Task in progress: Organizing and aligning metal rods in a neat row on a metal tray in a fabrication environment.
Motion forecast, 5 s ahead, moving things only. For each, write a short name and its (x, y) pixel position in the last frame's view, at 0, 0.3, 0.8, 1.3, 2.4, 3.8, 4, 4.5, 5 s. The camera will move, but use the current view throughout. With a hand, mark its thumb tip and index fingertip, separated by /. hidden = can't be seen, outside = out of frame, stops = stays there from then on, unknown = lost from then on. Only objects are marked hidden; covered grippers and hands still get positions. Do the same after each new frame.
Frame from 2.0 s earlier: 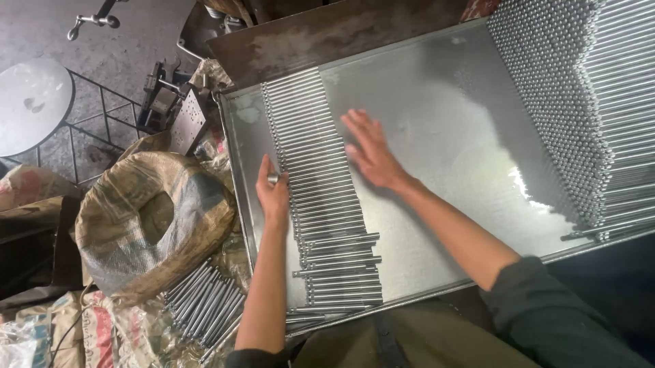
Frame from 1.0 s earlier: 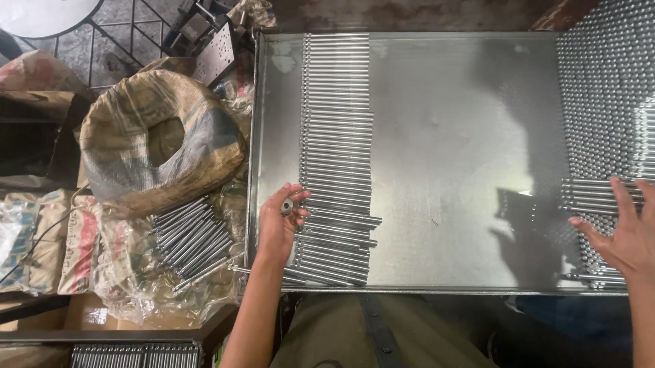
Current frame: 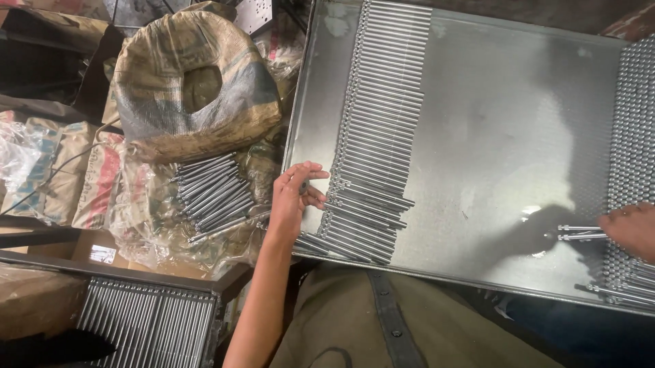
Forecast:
small metal ring gauge: (304, 187) (320, 173) (348, 158) hidden hidden hidden hidden hidden (335, 147)
bunch of steel rods: (588, 232) (520, 177) (433, 153) (373, 167) (372, 153) (361, 172) (386, 170) (364, 175) (356, 162)
left hand: (308, 164)/(321, 169) (324, 151)/(335, 161) (348, 137)/(361, 150) (360, 117)/(366, 143) (343, 122)/(352, 144) (348, 136)/(354, 160) (318, 125)/(331, 145) (350, 134)/(353, 156) (329, 128)/(346, 141)
right hand: (622, 230)/(612, 227) (496, 176)/(503, 174) (417, 169)/(422, 171) (386, 188)/(380, 174) (369, 171)/(373, 171) (379, 189)/(373, 186) (395, 183)/(387, 164) (379, 196)/(367, 174) (366, 180)/(358, 153)

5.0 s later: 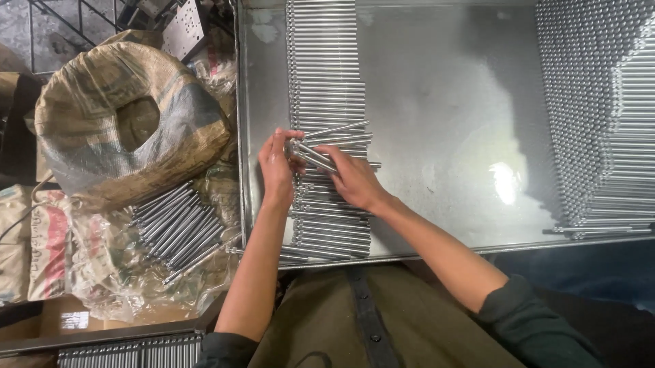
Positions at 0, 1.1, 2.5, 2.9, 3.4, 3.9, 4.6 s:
small metal ring gauge: (291, 148) hidden (287, 31) (287, 4) (292, 2) (273, 45) (283, 149)
left hand: (279, 130)/(301, 139) (296, 121)/(309, 142) (304, 29)/(287, 5) outside outside (291, 37)/(287, 26) (283, 126)/(289, 129)
right hand: (330, 173)/(316, 149) (326, 152)/(320, 147) (331, 54)/(327, 28) (332, 33)/(331, 10) (321, 10)/outside (560, 46)/(593, 22) (611, 107)/outside

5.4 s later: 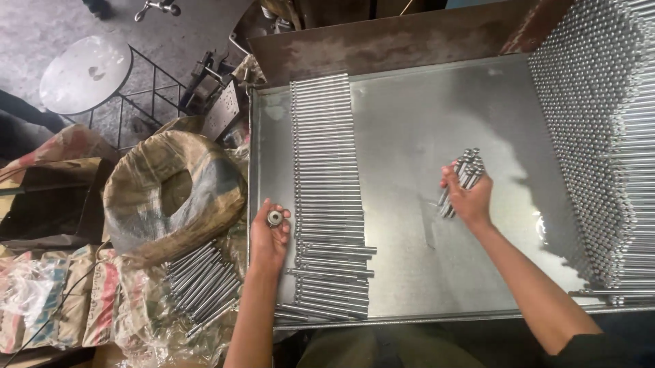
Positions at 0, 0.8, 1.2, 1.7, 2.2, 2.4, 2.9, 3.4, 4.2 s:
bunch of steel rods: (462, 181) (314, 195) (313, 189) (311, 192) (302, 198) (300, 193) (311, 183) (312, 191) (304, 188)
left hand: (264, 202)/(279, 211) (296, 170)/(301, 191) (254, 158)/(272, 172) (284, 166)/(294, 185) (288, 158)/(293, 179) (295, 165)/(301, 186) (276, 156)/(292, 173) (281, 163)/(294, 181) (274, 163)/(289, 177)
right hand: (449, 171)/(453, 171) (319, 212)/(325, 213) (338, 190)/(328, 179) (323, 211)/(325, 199) (306, 214)/(309, 196) (306, 212)/(307, 207) (331, 197)/(313, 175) (325, 205)/(317, 192) (325, 198)/(311, 184)

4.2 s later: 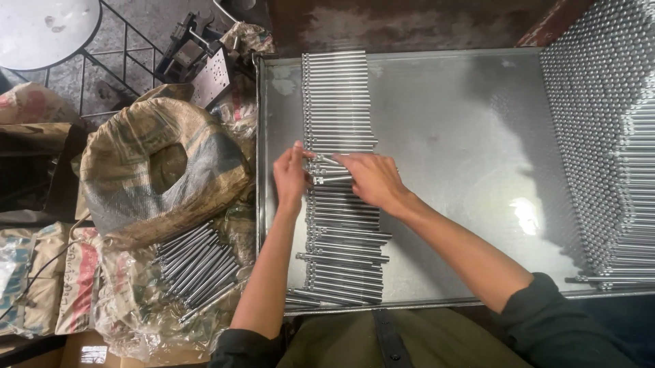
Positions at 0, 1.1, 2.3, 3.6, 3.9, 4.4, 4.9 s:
small metal ring gauge: hidden hidden hidden (285, 192) (289, 186) (305, 130) (306, 124)
bunch of steel rods: (334, 170) (338, 201) (335, 212) (360, 199) (360, 187) hidden hidden
left hand: (299, 141)/(313, 157) (314, 172)/(320, 192) (322, 175)/(324, 197) (304, 178)/(298, 181) (306, 180)/(299, 164) (319, 130)/(305, 107) (320, 124)/(303, 102)
right hand: (356, 182)/(341, 166) (341, 210)/(347, 213) (336, 221)/(328, 221) (340, 226)/(348, 193) (351, 207)/(340, 182) (346, 147)/(335, 125) (354, 122)/(392, 96)

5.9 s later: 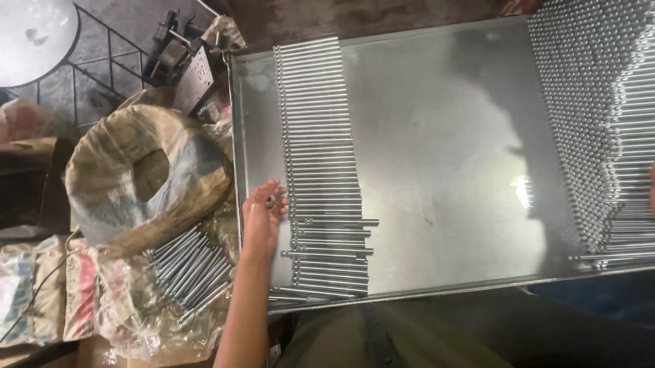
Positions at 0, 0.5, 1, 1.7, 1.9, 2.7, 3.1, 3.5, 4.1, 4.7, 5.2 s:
small metal ring gauge: (271, 201) (261, 219) (257, 224) (257, 220) (280, 202) hidden hidden hidden hidden hidden hidden
bunch of steel rods: hidden (601, 177) (606, 162) (456, 169) (400, 170) (315, 172) (306, 189) (310, 175) (314, 182) (303, 193) (304, 174)
left hand: (274, 183)/(278, 183) (264, 201)/(266, 200) (259, 206)/(260, 206) (247, 201)/(263, 212) (269, 185)/(286, 190) (249, 150)/(270, 161) (277, 154)/(289, 176) (251, 151)/(270, 166) (286, 157)/(291, 176) (278, 150)/(289, 171) (265, 153)/(281, 169)
right hand: (622, 149)/(649, 137) (587, 195)/(593, 158) (604, 188)/(607, 181) (433, 172)/(435, 167) (391, 193)/(390, 187) (346, 183)/(328, 168) (327, 199)/(314, 192) (339, 183)/(323, 171) (320, 198)/(321, 200) (319, 199)/(311, 197) (331, 187)/(317, 177)

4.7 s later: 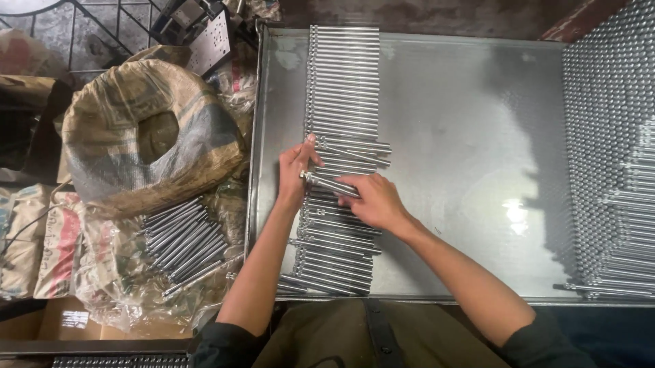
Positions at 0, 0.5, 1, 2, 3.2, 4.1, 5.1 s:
small metal ring gauge: hidden hidden hidden (290, 146) (311, 104) (314, 54) (313, 38)
bunch of steel rods: (332, 185) (334, 166) (327, 184) (359, 151) hidden hidden hidden
left hand: (311, 136)/(318, 160) (297, 137)/(311, 156) (313, 149)/(319, 172) (306, 143)/(299, 124) (319, 105)/(303, 78) (323, 53)/(307, 26) (323, 34)/(309, 12)
right hand: (347, 194)/(339, 191) (360, 184)/(346, 171) (333, 195)/(332, 204) (353, 169)/(349, 148) (359, 101)/(383, 83) (361, 48)/(386, 28) (368, 10)/(387, 8)

